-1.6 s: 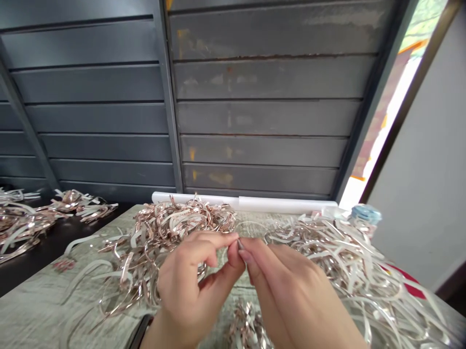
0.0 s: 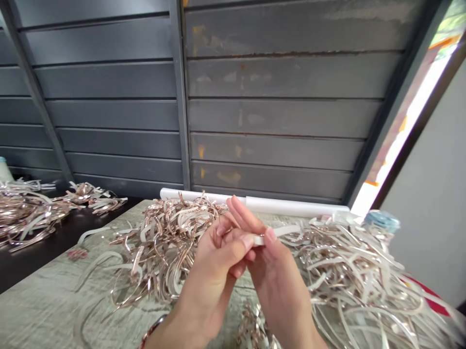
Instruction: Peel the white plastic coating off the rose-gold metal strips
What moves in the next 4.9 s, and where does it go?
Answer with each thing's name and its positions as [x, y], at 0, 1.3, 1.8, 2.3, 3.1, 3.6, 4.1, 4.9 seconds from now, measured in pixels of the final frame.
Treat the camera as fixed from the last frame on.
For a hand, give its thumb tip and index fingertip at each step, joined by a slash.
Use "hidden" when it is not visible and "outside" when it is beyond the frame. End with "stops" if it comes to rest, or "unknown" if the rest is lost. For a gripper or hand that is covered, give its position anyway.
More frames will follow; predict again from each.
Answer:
rose-gold strip with white coating: [264, 238] [299, 224] [287, 232] [275, 248] [319, 233] [299, 254] [323, 264] [302, 257]
left hand: [258, 233]/[244, 239] [215, 212]/[213, 215] [265, 240]/[266, 258] [245, 229]/[242, 246] [214, 194]/[223, 203] [273, 252]/[260, 259] [274, 254]/[264, 273] [252, 235]/[248, 250]
right hand: [267, 223]/[237, 202] [319, 212]/[280, 187] [287, 219]/[271, 184] [267, 218]/[240, 203] [349, 212]/[318, 191] [322, 215]/[271, 205] [435, 231]/[288, 185] [326, 210]/[286, 191]

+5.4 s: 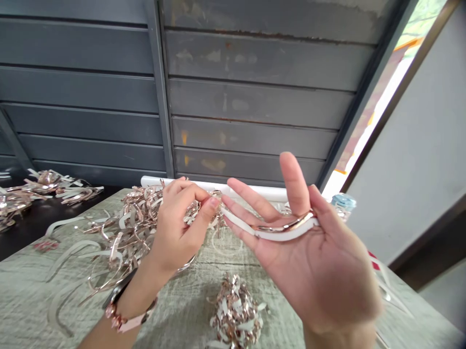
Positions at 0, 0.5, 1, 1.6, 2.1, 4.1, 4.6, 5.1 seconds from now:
rose-gold strip with white coating: [285, 228] [280, 232] [271, 225] [292, 221] [353, 206] hidden hidden hidden
short white plastic coating piece: [237, 220] [231, 238] [223, 223] [209, 212] hidden hidden hidden hidden
left hand: [213, 197]/[208, 210] [251, 238]/[243, 250] [232, 219]/[231, 238] [190, 200]/[184, 227] [264, 296]/[266, 294] unknown
right hand: [319, 182]/[284, 154] [332, 193]/[239, 170] [253, 195]/[221, 201] [308, 185]/[261, 198] [373, 173]/[314, 173] [205, 304]/[190, 295] [213, 303]/[189, 297] [212, 264]/[200, 268]

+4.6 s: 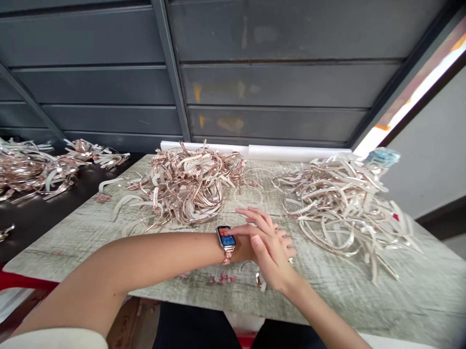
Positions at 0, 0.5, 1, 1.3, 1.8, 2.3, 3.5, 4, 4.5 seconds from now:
rose-gold strip with white coating: hidden hidden hidden hidden [235, 181] [286, 194] [288, 252] [290, 255] [289, 249]
right hand: [251, 235]/[227, 233] [244, 210]/[232, 214] [234, 199]/[234, 192] [233, 195]/[232, 188] [235, 184]/[232, 184] [282, 170]/[276, 172] [265, 216]/[255, 220] [264, 222]/[258, 231] [265, 219]/[255, 226]

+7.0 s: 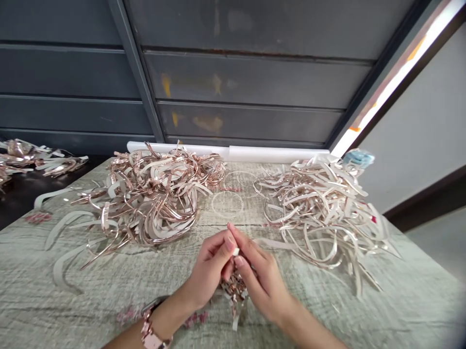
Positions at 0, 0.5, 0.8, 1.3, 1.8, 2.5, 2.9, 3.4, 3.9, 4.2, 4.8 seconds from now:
rose-gold strip with white coating: [259, 242] [246, 227] [243, 230] [242, 221] [240, 225] [258, 228] [276, 248] [285, 246] [299, 234] [305, 231] [281, 252]
left hand: [231, 239]/[230, 262] [242, 250]/[235, 277] [243, 253]/[240, 280] [251, 256]/[249, 276] [258, 258]/[249, 282] [249, 263]/[257, 272] [263, 274]/[251, 284] [269, 283]/[252, 294] [267, 300]/[254, 306] [264, 301]/[254, 311] [256, 254]/[254, 259]
right hand: [238, 257]/[230, 226] [235, 264]/[229, 226] [246, 250]/[223, 234] [259, 234]/[236, 224] [267, 222]/[248, 215] [277, 285]/[238, 226] [290, 232]/[271, 202] [302, 218]/[287, 198] [323, 208]/[310, 188] [337, 204]/[322, 182] [303, 219]/[256, 210]

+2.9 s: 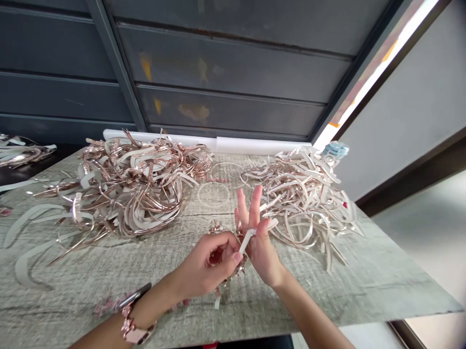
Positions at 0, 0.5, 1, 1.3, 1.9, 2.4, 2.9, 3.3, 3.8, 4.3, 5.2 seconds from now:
rose-gold strip with white coating: [256, 229] [265, 227] [278, 216] [283, 212] [261, 232] [262, 242] [269, 234] [276, 223] [261, 239] [258, 230] [263, 225]
left hand: [243, 253]/[232, 263] [249, 261]/[233, 272] [247, 277]/[235, 282] [244, 278]/[235, 287] [238, 236]/[237, 241] [249, 252]/[242, 265] [251, 255]/[244, 267] [247, 255]/[238, 266] [236, 237]/[234, 248] [244, 244]/[235, 261] [241, 253]/[231, 267]
right hand: [269, 213]/[254, 187] [281, 200]/[269, 183] [300, 191]/[290, 173] [313, 186]/[301, 167] [281, 201]/[237, 193] [285, 209]/[256, 184] [286, 197]/[267, 181] [294, 191]/[282, 175] [282, 200]/[242, 184] [268, 205]/[227, 197] [283, 193]/[283, 215]

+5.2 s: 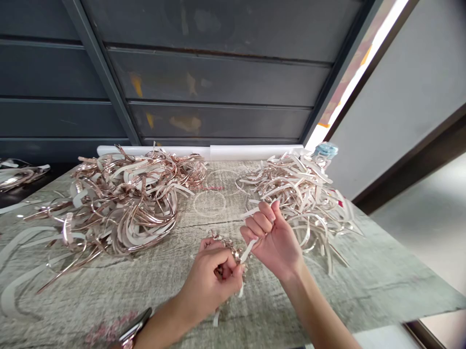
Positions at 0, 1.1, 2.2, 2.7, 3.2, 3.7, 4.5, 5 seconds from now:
rose-gold strip with white coating: hidden hidden hidden hidden [166, 187] [195, 198] [242, 216] [245, 272]
left hand: [237, 264]/[227, 280] [218, 242]/[222, 259] [222, 242]/[229, 237] [206, 240]/[202, 224] unknown
right hand: [275, 198]/[275, 221] [277, 204]/[275, 212] [279, 169]/[280, 159] [250, 139]/[243, 138] [159, 188]/[163, 184] [203, 208]/[199, 219] [245, 213]/[233, 217] [216, 243]/[209, 231]

